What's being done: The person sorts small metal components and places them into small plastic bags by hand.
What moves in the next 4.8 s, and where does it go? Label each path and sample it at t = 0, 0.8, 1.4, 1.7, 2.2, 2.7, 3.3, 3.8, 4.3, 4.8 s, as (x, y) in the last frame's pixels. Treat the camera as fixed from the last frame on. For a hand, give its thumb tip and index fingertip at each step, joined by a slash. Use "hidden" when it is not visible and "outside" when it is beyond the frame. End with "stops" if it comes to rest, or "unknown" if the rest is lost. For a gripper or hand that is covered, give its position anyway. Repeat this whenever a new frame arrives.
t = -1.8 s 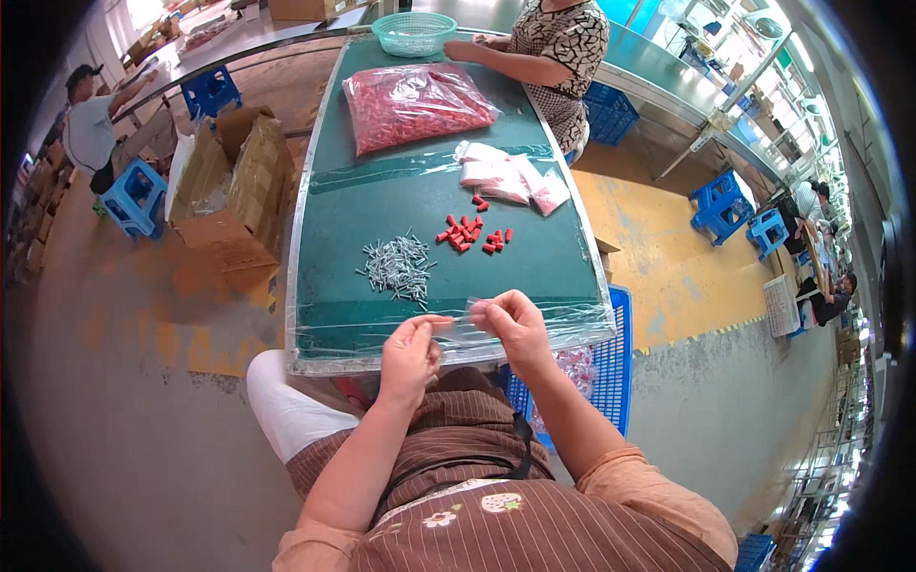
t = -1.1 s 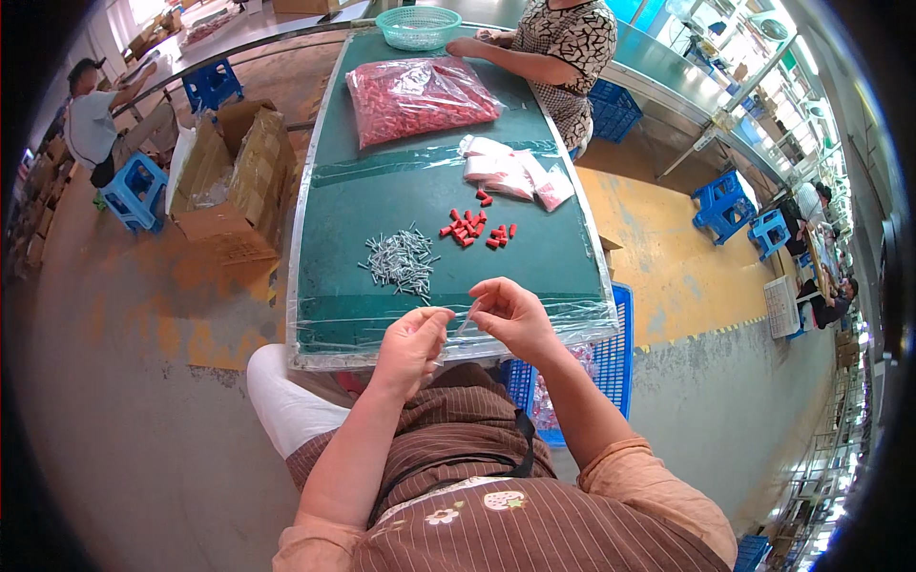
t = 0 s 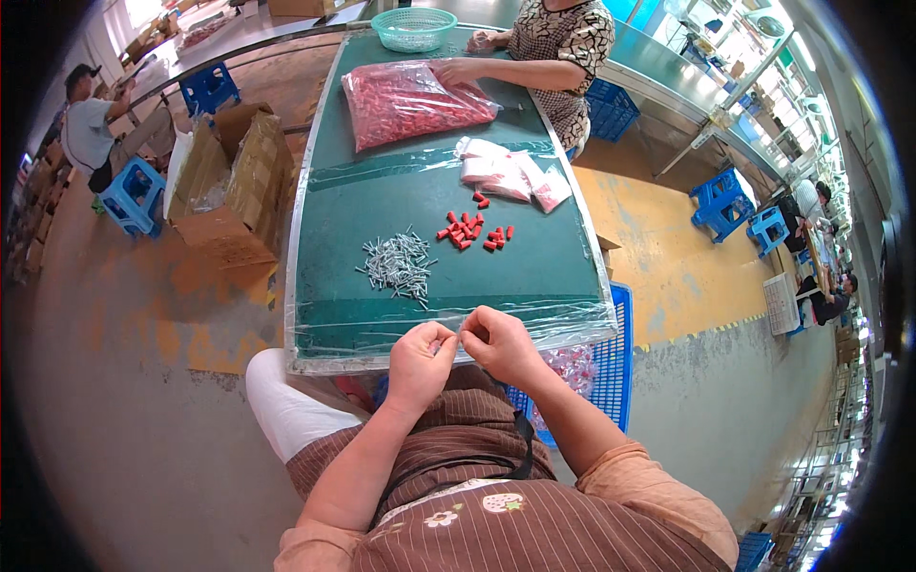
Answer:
small clear zip bag: (458, 339) (441, 334) (432, 332) (427, 331) (419, 329) (404, 328) (402, 323) (408, 319) (428, 316) (413, 313)
pinch of small metal screws: hidden hidden hidden hidden hidden hidden (430, 295) (427, 320) (433, 318) hidden
left hand: (455, 341)/(450, 345) (440, 337)/(438, 333) (416, 334)/(412, 341) (417, 340)/(415, 337) (400, 338)/(398, 334) (386, 335)/(383, 336) (383, 331)/(378, 333) (400, 318)/(394, 322) (421, 316)/(418, 320) (394, 314)/(395, 317)
right hand: (463, 338)/(468, 335) (449, 328)/(452, 327) (434, 328)/(443, 329) (427, 343)/(437, 340) (435, 310)/(443, 303) (438, 284)/(441, 284) (439, 304)/(443, 304) (433, 326)/(435, 320) (443, 320)/(447, 317) (500, 245)/(497, 232)

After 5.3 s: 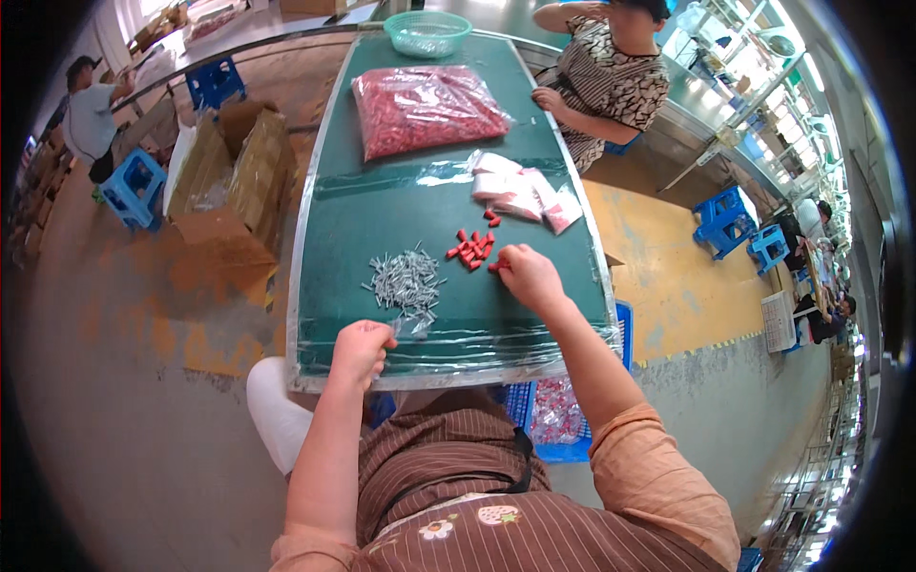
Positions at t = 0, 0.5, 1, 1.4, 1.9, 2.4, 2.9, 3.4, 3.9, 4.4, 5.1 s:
small clear zip bag: (412, 327) (425, 323) (452, 323) (459, 325) (471, 335) (476, 332) (478, 339) (629, 374) hidden hidden hidden
stack of small zip bags: hidden hidden hidden hidden hidden hidden hidden (430, 350) (456, 365) (473, 344) (450, 344)
few red plastic caps: (495, 266) (490, 285) (463, 306) (441, 323) (456, 329) (473, 335) (478, 342) hidden hidden hidden hidden
left hand: (392, 334)/(390, 339) (411, 322)/(411, 327) (456, 324)/(447, 330) (451, 323)/(448, 328) (468, 334)/(467, 334) (468, 331)/(466, 332) (476, 334)/(476, 337) (437, 327)/(442, 304) (445, 331)/(450, 319) (439, 327)/(465, 321) (444, 333)/(444, 308)
right hand: (505, 266)/(509, 265) (492, 297)/(490, 288) (476, 335)/(471, 330) (482, 341)/(470, 330) (481, 340)/(482, 330) (493, 329)/(492, 313) (486, 336)/(486, 320) (640, 364)/(640, 353) (467, 385)/(460, 349) (477, 348)/(471, 344) (469, 364)/(457, 356)

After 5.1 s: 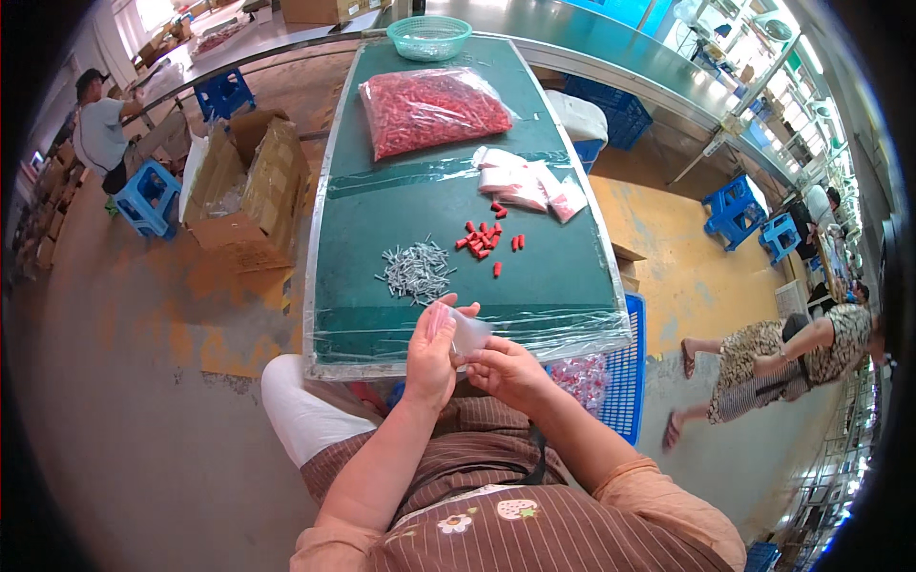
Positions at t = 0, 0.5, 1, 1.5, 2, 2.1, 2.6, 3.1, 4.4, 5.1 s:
stack of small zip bags: (461, 332) (468, 358) (489, 370) (478, 356) (466, 341) (462, 342) (469, 346) (463, 347) hidden hidden
small clear zip bag: hidden hidden hidden (476, 353) (501, 349) (499, 350) (498, 353) (494, 346) (481, 332) (453, 332)
left hand: (454, 320)/(454, 297) (467, 339)/(470, 322) (491, 350)/(496, 329) (458, 344)/(460, 340) (492, 344)/(494, 345) (491, 348)/(492, 348) (497, 346)/(492, 350) (491, 346)/(489, 349) (472, 340)/(470, 346) (434, 338)/(431, 337)
right hand: (480, 350)/(468, 344) (484, 340)/(482, 325) (498, 323)/(492, 320) (498, 347)/(495, 337) (519, 343)/(511, 324) (517, 343)/(510, 322) (510, 346)/(510, 339) (501, 345)/(502, 343) (493, 342)/(501, 342) (468, 313)/(467, 299)

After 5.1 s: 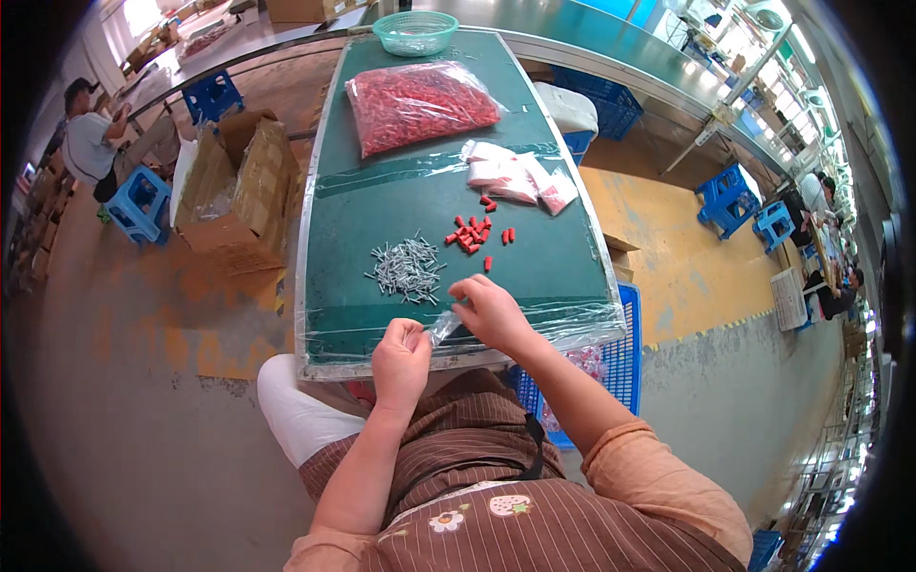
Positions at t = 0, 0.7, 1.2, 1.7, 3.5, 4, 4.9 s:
small clear zip bag: (444, 327) (417, 335) (408, 329) (412, 317) (421, 312) (439, 300) (456, 312)
pinch of small metal screws: hidden hidden (439, 272) (414, 316) hidden hidden hidden
left hand: (424, 334)/(421, 334) (397, 339)/(395, 341) (393, 332)/(391, 336) (402, 319)/(397, 324) (403, 315)/(405, 321) (424, 302)/(420, 308) (445, 302)/(435, 311)
right hand: (458, 308)/(456, 294) (444, 272)/(448, 270) (447, 274)/(451, 273) (428, 321)/(433, 316) (524, 239)/(523, 238) (483, 275)/(480, 270) (466, 313)/(462, 312)

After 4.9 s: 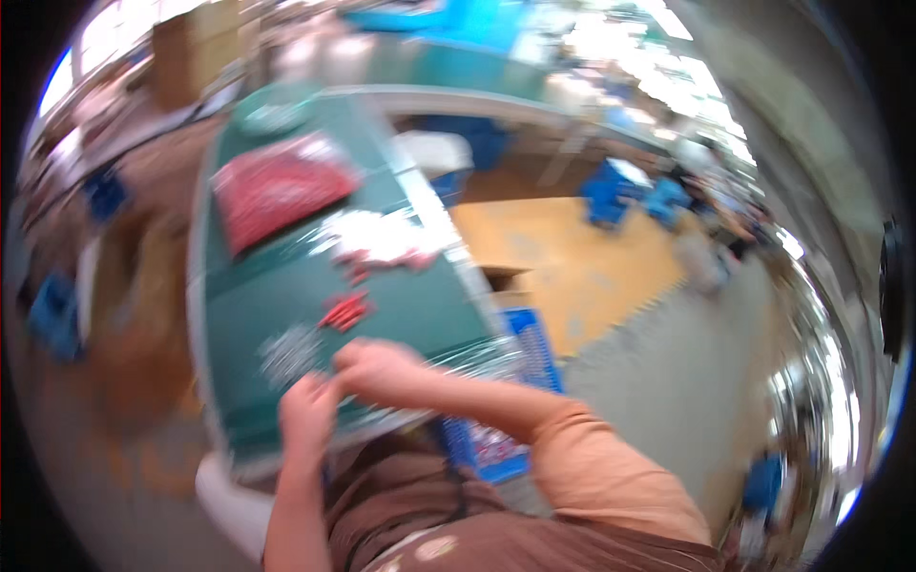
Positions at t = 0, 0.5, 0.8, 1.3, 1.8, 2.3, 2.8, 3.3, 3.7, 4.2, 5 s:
small clear zip bag: (347, 391) (357, 395) (365, 407) (373, 418) (372, 416) (374, 412) (377, 413) (383, 415) (391, 415) (405, 421) (443, 400)
pair of red plastic caps: hidden (366, 401) (375, 411) (377, 422) (377, 416) (381, 413) (384, 414) hidden hidden hidden hidden
left hand: (334, 384)/(329, 393) (338, 395)/(336, 394) (354, 404)/(353, 399) (358, 416)/(357, 417) (359, 409)/(356, 412) (358, 411)/(356, 411) (361, 412)/(358, 414) (375, 416)/(373, 414) (382, 413)/(380, 410) (394, 418)/(393, 415) (378, 413)/(378, 419)
right hand: (356, 390)/(351, 390) (376, 397)/(380, 390) (379, 410)/(384, 401) (393, 412)/(396, 404) (387, 410)/(389, 407) (386, 408)/(387, 404) (390, 411)/(389, 405) (389, 415)/(393, 411) (397, 413)/(399, 407) (417, 414)/(419, 411) (441, 410)/(437, 397)

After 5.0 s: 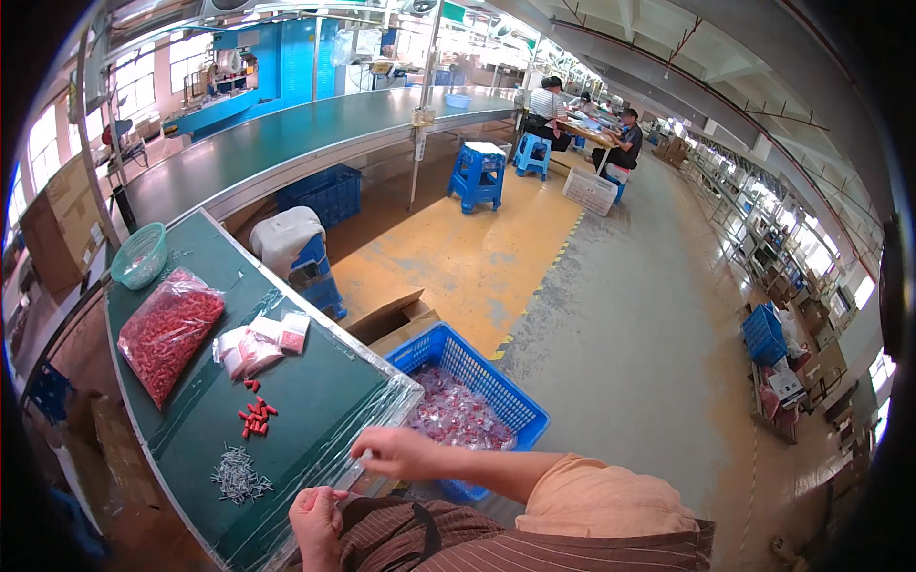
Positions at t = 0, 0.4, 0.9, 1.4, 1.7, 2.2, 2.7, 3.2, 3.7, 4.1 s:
small clear zip bag: hidden hidden (349, 483) (341, 486) (346, 487) (329, 497) (324, 485) (325, 489) (320, 497) (298, 504)
left hand: (324, 490)/(327, 495) (317, 488)/(325, 503) (341, 485)/(349, 486) (335, 492)/(334, 489) (341, 492)/(341, 491) (332, 498)/(329, 499) (335, 495)/(328, 498) (332, 499)/(332, 504) (317, 502)/(317, 504) (293, 514)/(288, 516)
right hand: (365, 466)/(358, 456) (334, 509)/(324, 496) (347, 471)/(347, 470) (345, 481)/(335, 469) (347, 481)/(333, 465) (333, 490)/(335, 486) (337, 491)/(339, 486) (343, 487)/(347, 482) (335, 509)/(338, 503) (291, 483)/(283, 470)

